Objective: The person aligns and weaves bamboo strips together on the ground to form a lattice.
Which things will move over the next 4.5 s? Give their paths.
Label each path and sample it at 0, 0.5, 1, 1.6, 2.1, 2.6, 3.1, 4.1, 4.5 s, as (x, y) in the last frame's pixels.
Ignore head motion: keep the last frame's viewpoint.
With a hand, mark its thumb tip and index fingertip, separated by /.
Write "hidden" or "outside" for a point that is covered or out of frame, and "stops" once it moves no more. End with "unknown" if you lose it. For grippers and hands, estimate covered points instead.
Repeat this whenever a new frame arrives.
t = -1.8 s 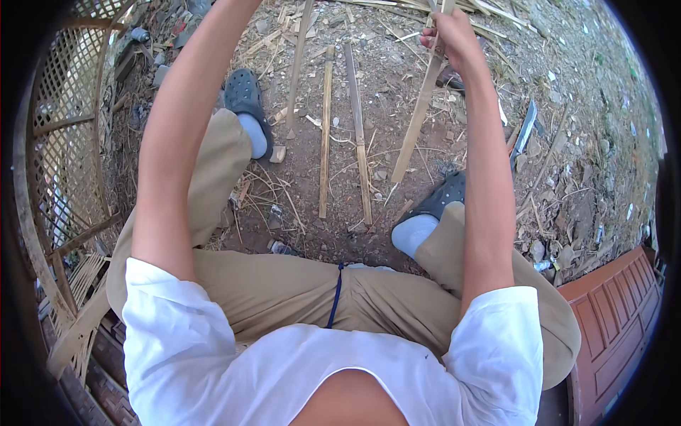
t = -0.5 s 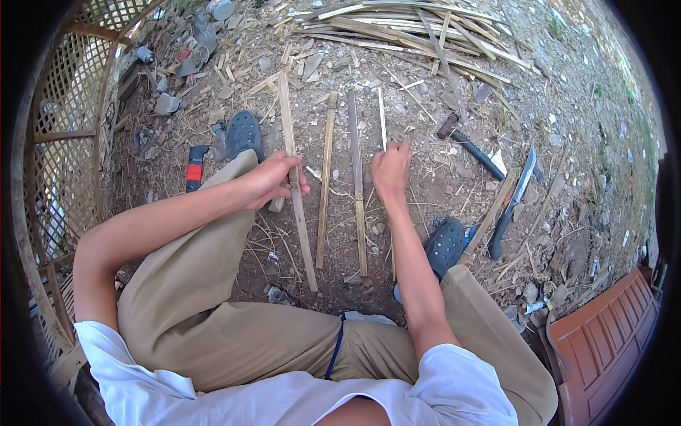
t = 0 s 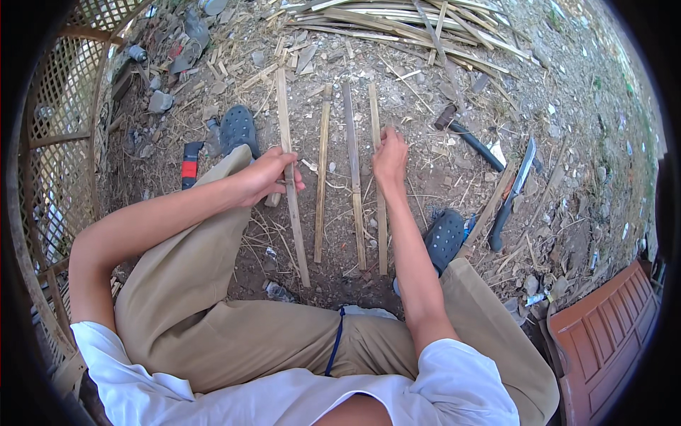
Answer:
short pale bamboo strip: (289, 176) (289, 180) (288, 170) (280, 168) (303, 169) (300, 171) (347, 173) (353, 83) (345, 84)
left hand: (294, 155)/(297, 161) (295, 158)/(297, 163) (292, 146)/(294, 152) (286, 146)/(288, 153) (310, 151)/(312, 157) (307, 154)/(306, 159) (341, 134)/(342, 140) (282, 89)/(297, 70) (285, 89)/(290, 75)
right hand: (385, 149)/(386, 137) (391, 144)/(393, 139) (382, 141)/(383, 138) (338, 130)/(336, 102) (348, 115)/(344, 93) (365, 116)/(358, 98) (375, 209)/(374, 200) (398, 91)/(389, 80) (402, 91)/(401, 87)

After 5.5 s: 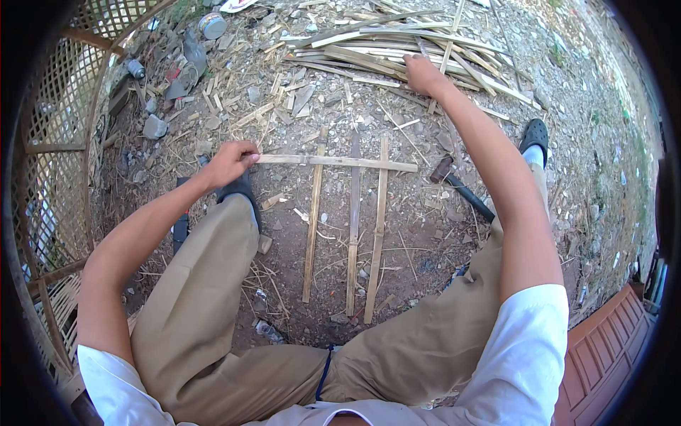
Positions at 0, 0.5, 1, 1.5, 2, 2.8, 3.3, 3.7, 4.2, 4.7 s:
short pale bamboo strip: (332, 161) (333, 176) (332, 173) (336, 176) (337, 178) (341, 183) (342, 173) (332, 168) (342, 144) (341, 136)
long pale bamboo strip: hidden hidden hidden hidden hidden (445, 67) (472, 47) (470, 54) (611, 78) (466, 52)
left hand: (255, 158)/(254, 158) (256, 174)/(255, 175) (255, 173)/(255, 172) (257, 174)/(255, 175) (257, 177)/(254, 177) (258, 187)/(256, 188) (260, 179)/(259, 181) (254, 174)/(251, 178) (270, 152)/(266, 156) (270, 143)/(263, 147)
right hand: (410, 75)/(407, 68) (400, 83)/(394, 77) (404, 66)/(395, 48) (391, 66)/(392, 65) (390, 80)/(383, 73) (505, 95)/(499, 86) (537, 76)/(533, 69) (579, 93)/(575, 96) unknown

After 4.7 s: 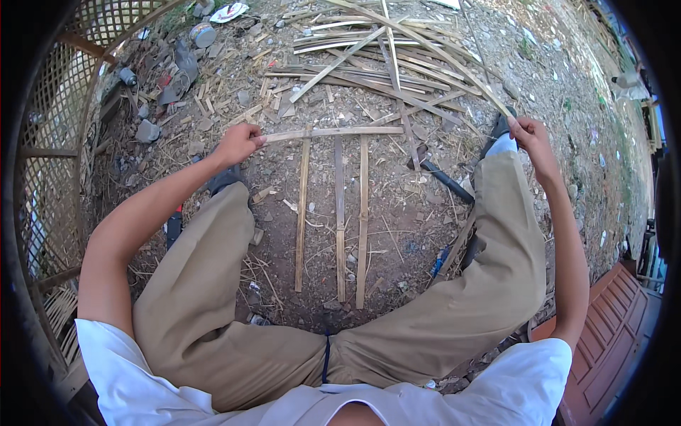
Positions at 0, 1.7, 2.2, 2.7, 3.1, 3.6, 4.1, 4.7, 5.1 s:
short pale bamboo strip: (328, 132) (341, 42) stops
long pale bamboo strip: (436, 50) (344, 65) (329, 113) (319, 115) (318, 103) (318, 93) (319, 98) (330, 106) (329, 111)
left hand: (264, 140)/(257, 144) (302, 101)/(301, 95) (311, 122)/(319, 104) (308, 121)/(312, 108) (302, 106)/(306, 94) (287, 103)/(289, 90) (291, 108)/(291, 95) (295, 118)/(297, 106) (298, 125)/(294, 113)
right hand: (509, 119)/(515, 139) (450, 126)/(458, 141) (442, 142)/(451, 147) (446, 148)/(455, 141) (447, 143)/(449, 122) (468, 125)/(479, 111) (470, 110)/(458, 116) (471, 108)/(464, 116) (469, 110)/(469, 122)

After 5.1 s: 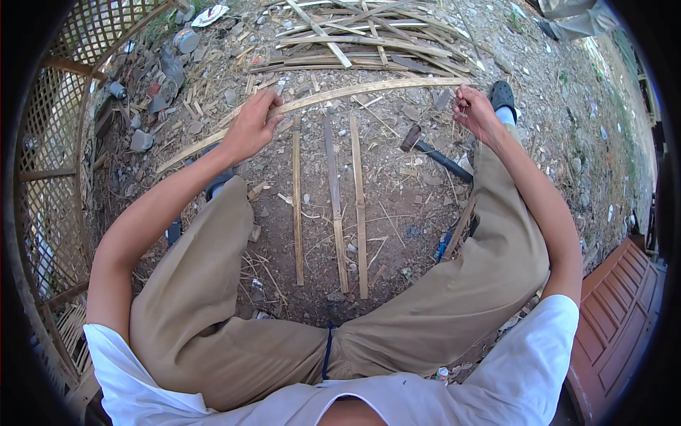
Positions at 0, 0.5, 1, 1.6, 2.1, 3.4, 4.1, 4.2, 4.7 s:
long pale bamboo strip: (313, 99) (307, 103) (299, 103) (265, 101) (274, 105) (278, 115) (298, 126) (294, 129) (290, 132)
left hand: (283, 116)/(278, 105) (283, 114)/(274, 113) (275, 112)/(267, 111) (241, 113)/(232, 116) (253, 117)/(243, 113) (259, 124)/(251, 114) (277, 133)/(271, 132) (276, 135)/(268, 133) (278, 141)/(269, 132)
right hand: (460, 86)/(460, 98) (457, 96)/(463, 104) (456, 111)/(464, 118) (460, 101)/(456, 113) (483, 101)/(481, 86) (443, 127)/(446, 122) (460, 104)/(463, 101) (462, 104)/(465, 103) (441, 122)/(431, 102)

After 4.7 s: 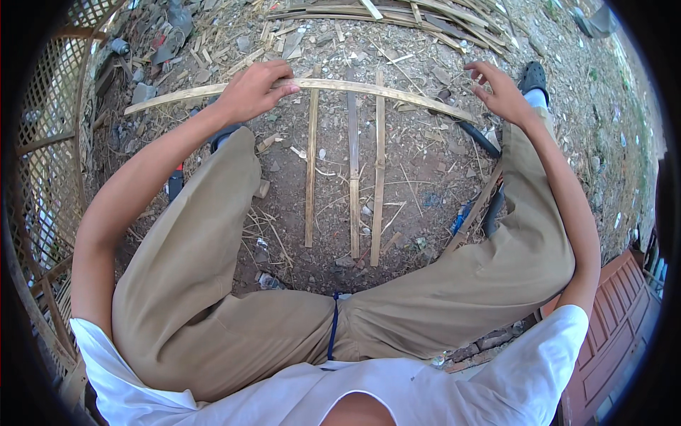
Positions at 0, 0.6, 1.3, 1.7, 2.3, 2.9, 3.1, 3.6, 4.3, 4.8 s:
long pale bamboo strip: (306, 83) (381, 84) (360, 85) (359, 22) (381, 58) (373, 64) stops
dark-handled hammer: (468, 128) (468, 128) (468, 128) (468, 128) (468, 128) (458, 124) (451, 129) (351, 173) (259, 222) (276, 214)
left hand: (295, 89)/(285, 80) (290, 85)/(300, 54) (265, 100)/(269, 90) (255, 131)/(254, 123) (251, 237)/(257, 231) (312, 179)/(318, 178) (327, 179)/(332, 179) (338, 176)/(349, 171) (276, 205)/(280, 203) (297, 200)/(299, 202)
right hand: (474, 90)/(465, 68) (445, 101)/(445, 91) (450, 109)/(449, 112) (464, 90)/(465, 93) (447, 81)/(450, 73) (463, 133)/(466, 116) (456, 143)/(459, 131) (353, 199)/(359, 183) (432, 146)/(432, 126) (234, 79)/(235, 58)

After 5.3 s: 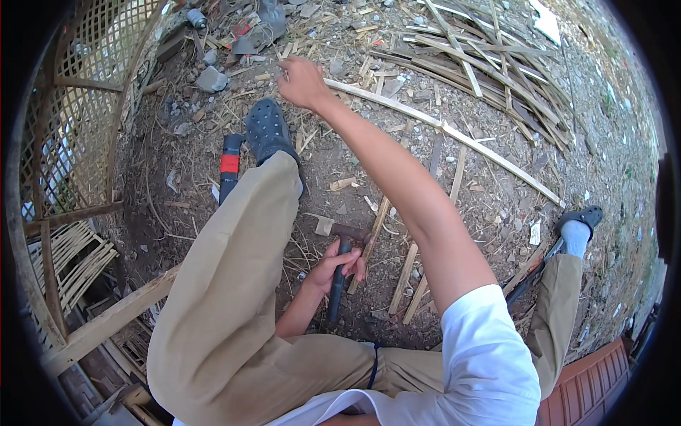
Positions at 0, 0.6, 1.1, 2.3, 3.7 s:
dark-handled hammer: (342, 262) (333, 263) (339, 262) (331, 263) (328, 266)
left hand: (356, 251)/(363, 249) (348, 247)/(355, 245) (346, 248)/(352, 245) (342, 247)/(354, 235) (337, 245)/(348, 238)
right hand: (281, 78)/(280, 66) (526, 69)/(519, 57) (333, 126)/(324, 119) (324, 118)/(331, 101) (243, 106)/(227, 91)

